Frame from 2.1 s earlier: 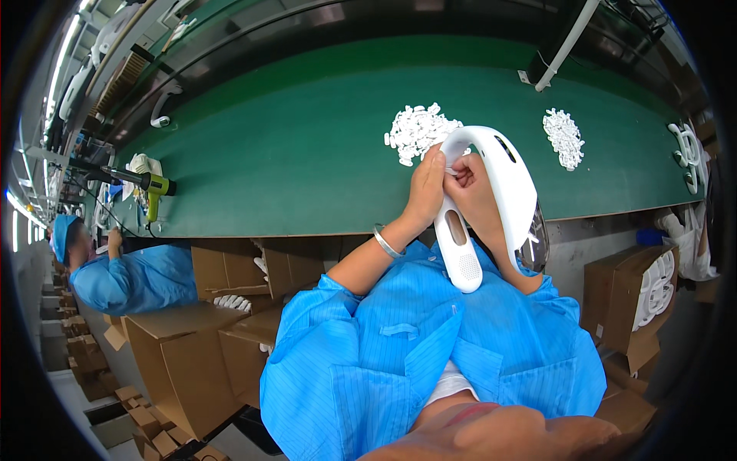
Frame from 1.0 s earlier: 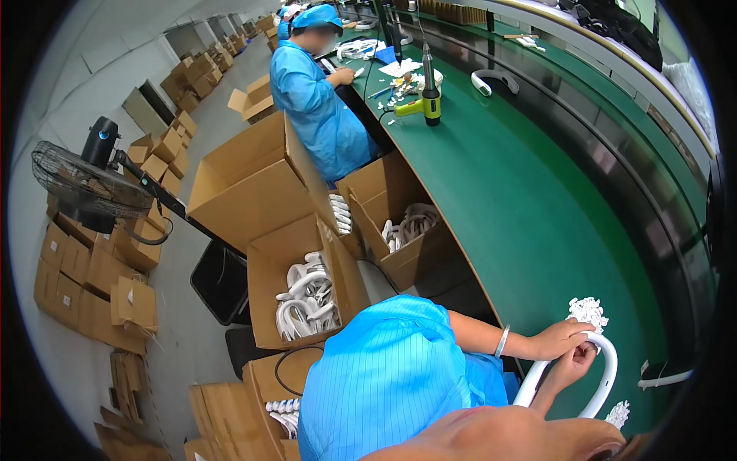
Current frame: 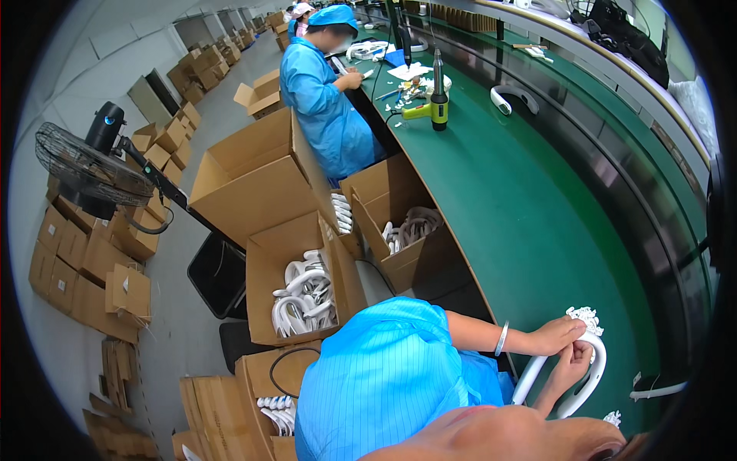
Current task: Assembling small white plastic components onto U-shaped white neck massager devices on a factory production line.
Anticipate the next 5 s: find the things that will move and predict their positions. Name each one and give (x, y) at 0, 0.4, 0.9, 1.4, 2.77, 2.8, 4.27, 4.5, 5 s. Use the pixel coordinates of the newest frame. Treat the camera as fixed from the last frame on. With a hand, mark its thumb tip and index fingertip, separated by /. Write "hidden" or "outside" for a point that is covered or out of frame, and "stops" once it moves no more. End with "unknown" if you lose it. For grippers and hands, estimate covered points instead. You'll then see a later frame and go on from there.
white U-shaped neck massager: (585, 337) (596, 343) (584, 316) (588, 326) (588, 353) (588, 353) (580, 365) (579, 363) (583, 371)
small white plastic cap: hidden hidden hidden (600, 402) (592, 355) (592, 355) hidden hidden hidden
left hand: (580, 331)/(582, 329) (581, 343)/(587, 333) (575, 306)/(575, 325) (583, 319)/(581, 340) (582, 366)/(598, 346) (582, 367)/(599, 346) (579, 364)/(586, 363) (572, 360)/(579, 360) (578, 372)/(583, 367)
right hand: (572, 341)/(574, 344) (581, 349)/(581, 352) (595, 371)/(597, 365) (600, 404)/(602, 402) (593, 360)/(592, 358) (592, 360)/(591, 359) (583, 371)/(594, 363) (580, 369)/(592, 361) (563, 374)/(594, 370)

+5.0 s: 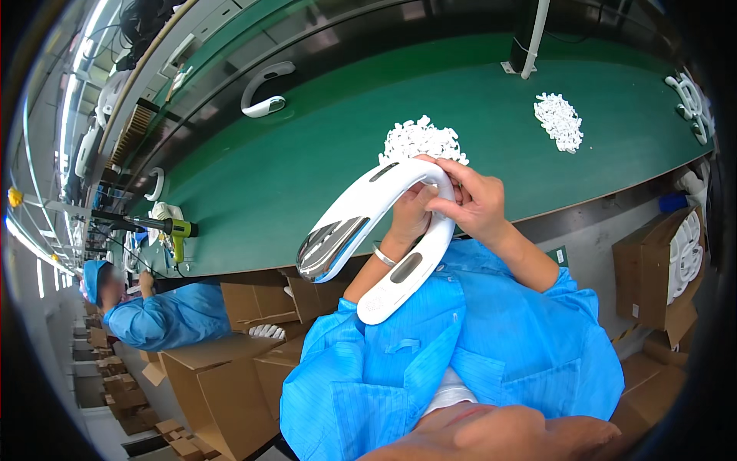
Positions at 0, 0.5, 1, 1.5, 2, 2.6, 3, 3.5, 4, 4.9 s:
white U-shaped neck massager: (438, 175) (436, 167) (432, 165) (429, 158) (416, 153) (329, 148) (303, 167) (270, 176) (350, 132) (438, 128)
white U-shaped neck massager: (250, 89) (250, 89) (250, 89) (250, 89) (250, 89) (250, 89) (278, 68) (226, 169) stops
left hand: (435, 185)/(438, 168) (434, 177)/(436, 161) (442, 176)/(438, 145) (442, 173)/(437, 146) (431, 167)/(423, 132) (332, 155)/(342, 149) (298, 162)/(298, 152) (278, 186)/(273, 170) (345, 136)/(353, 129) (448, 135)/(444, 121)
right hand: (429, 206)/(441, 162) (429, 187)/(439, 158) (442, 170)/(436, 153) (434, 167)/(435, 142) (429, 162)/(428, 153) outside (334, 66)/(329, 40) (279, 194)/(281, 192) (523, 96)/(523, 88) (466, 117)/(460, 108)

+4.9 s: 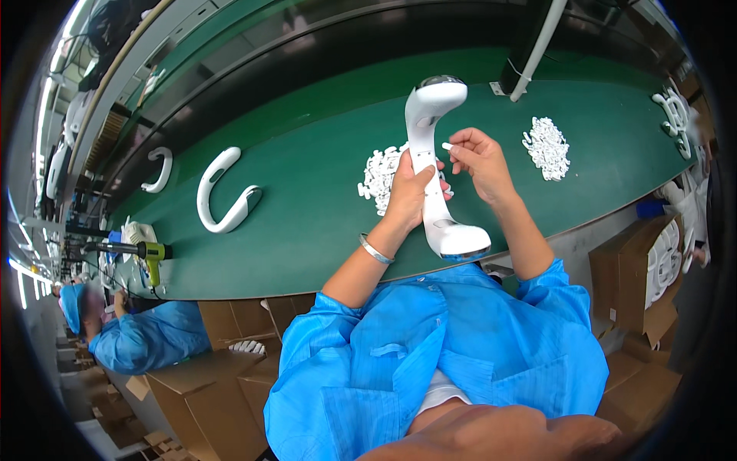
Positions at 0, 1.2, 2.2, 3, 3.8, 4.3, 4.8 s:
white U-shaped neck massager: (423, 159) (397, 171) (398, 171) (377, 154) (419, 147) (430, 145) (423, 150)
small white plastic cap: (447, 146) (416, 167) hidden hidden hidden hidden hidden
small white plastic cap: hidden hidden hidden (443, 159) (438, 164) (438, 169) (438, 174)
left hand: (434, 167)/(430, 151) (423, 177)/(419, 156) (411, 171)/(424, 169) (381, 161)/(369, 139) (433, 169)/(423, 137) (442, 176)/(439, 151) (433, 189)/(438, 154)
right hand: (454, 149)/(447, 138) (427, 168)/(421, 162) (424, 173)/(418, 165) (445, 163)/(441, 156) (445, 163)/(439, 161) (447, 171)/(444, 165) (454, 183)/(447, 177)

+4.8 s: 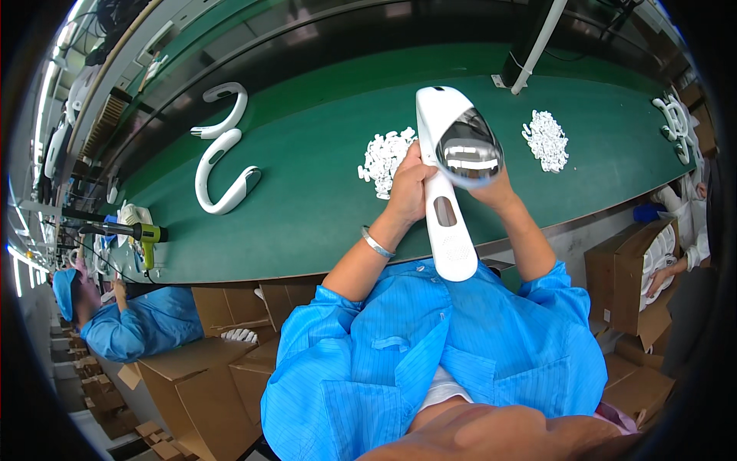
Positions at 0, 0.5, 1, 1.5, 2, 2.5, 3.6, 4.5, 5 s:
white U-shaped neck massager: (428, 121) (427, 125) (433, 137) (459, 146) (503, 124) (662, 137) (661, 128) stops
white U-shaped neck massager: (240, 108) (240, 108) (240, 108) (240, 108) (240, 108) (240, 108) (364, 74) (287, 128) (323, 149)
small white plastic cap: hidden hidden hidden hidden hidden hidden hidden (453, 97) (406, 121)
left hand: (434, 172)/(439, 138) (441, 173)/(440, 146) (443, 178)/(439, 144) (456, 174)/(457, 151) (478, 164)/(477, 150) (498, 96)/(495, 83) (340, 102)/(336, 89) (322, 111)/(346, 103) (360, 122)/(385, 126)
right hand: (455, 167)/(448, 159) (461, 163)/(457, 147) (446, 169)/(444, 167) (468, 176)/(467, 161) (485, 188)/(476, 176) (631, 154)/(629, 157) (530, 120)/(534, 117) (460, 98)/(457, 96) (416, 120)/(408, 116)

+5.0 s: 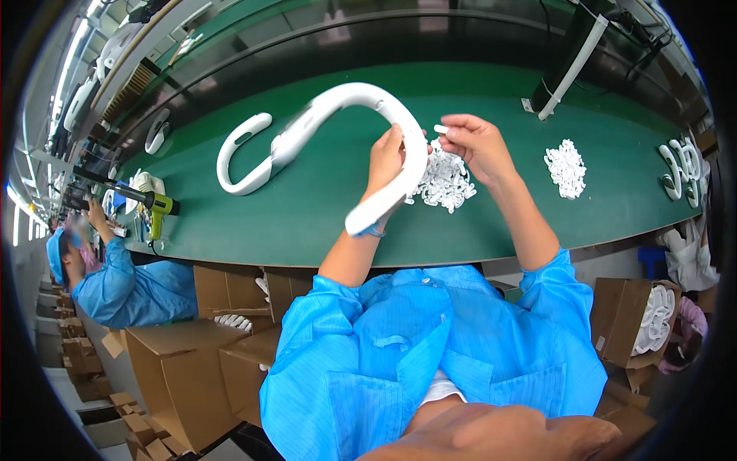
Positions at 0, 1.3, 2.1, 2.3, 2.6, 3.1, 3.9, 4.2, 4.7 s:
white U-shaped neck massager: (405, 121) (424, 144) (438, 133) (442, 142) (445, 142) (450, 151) (460, 161) (476, 163) (418, 131)
small white plastic cap: (441, 129) (447, 142) (455, 141) (459, 151) (464, 142) (462, 153) hidden hidden hidden
left hand: (396, 124)/(419, 131) (430, 145)/(432, 131) (451, 145)/(448, 135) (449, 143)/(445, 135) (457, 149)/(453, 139) (464, 157)/(460, 142) (459, 155)/(468, 151) (481, 177)/(483, 166) (434, 160)/(438, 152)
right hand: (450, 129)/(443, 125) (457, 143)/(453, 139) (464, 142)/(459, 141) (463, 155)/(460, 154) (466, 147)/(464, 144) (473, 154)/(471, 149) (473, 161)/(470, 150) (490, 149)/(487, 140) (463, 162)/(455, 155)

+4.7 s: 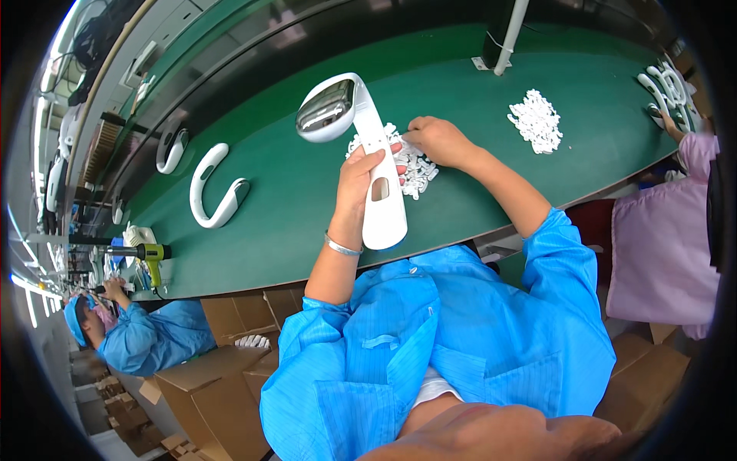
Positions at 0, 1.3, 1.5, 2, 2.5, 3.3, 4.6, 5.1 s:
white U-shaped neck massager: (368, 121) (387, 117) (390, 118) (402, 112) (419, 115) (424, 94) (648, 111) (647, 98)
left hand: (383, 151)/(387, 140) (416, 146)/(407, 124) (418, 147)/(409, 125) (423, 148)/(424, 125) (424, 146)/(427, 129) (441, 133)/(444, 126) (541, 94)/(537, 89) (289, 123)/(280, 117)
right hand: (421, 141)/(411, 136) (427, 137)/(421, 123) (435, 134)/(429, 119) (432, 140)/(429, 133) (439, 145)/(433, 132) (463, 165)/(445, 161) (619, 132)/(616, 132) (652, 118)/(649, 122)

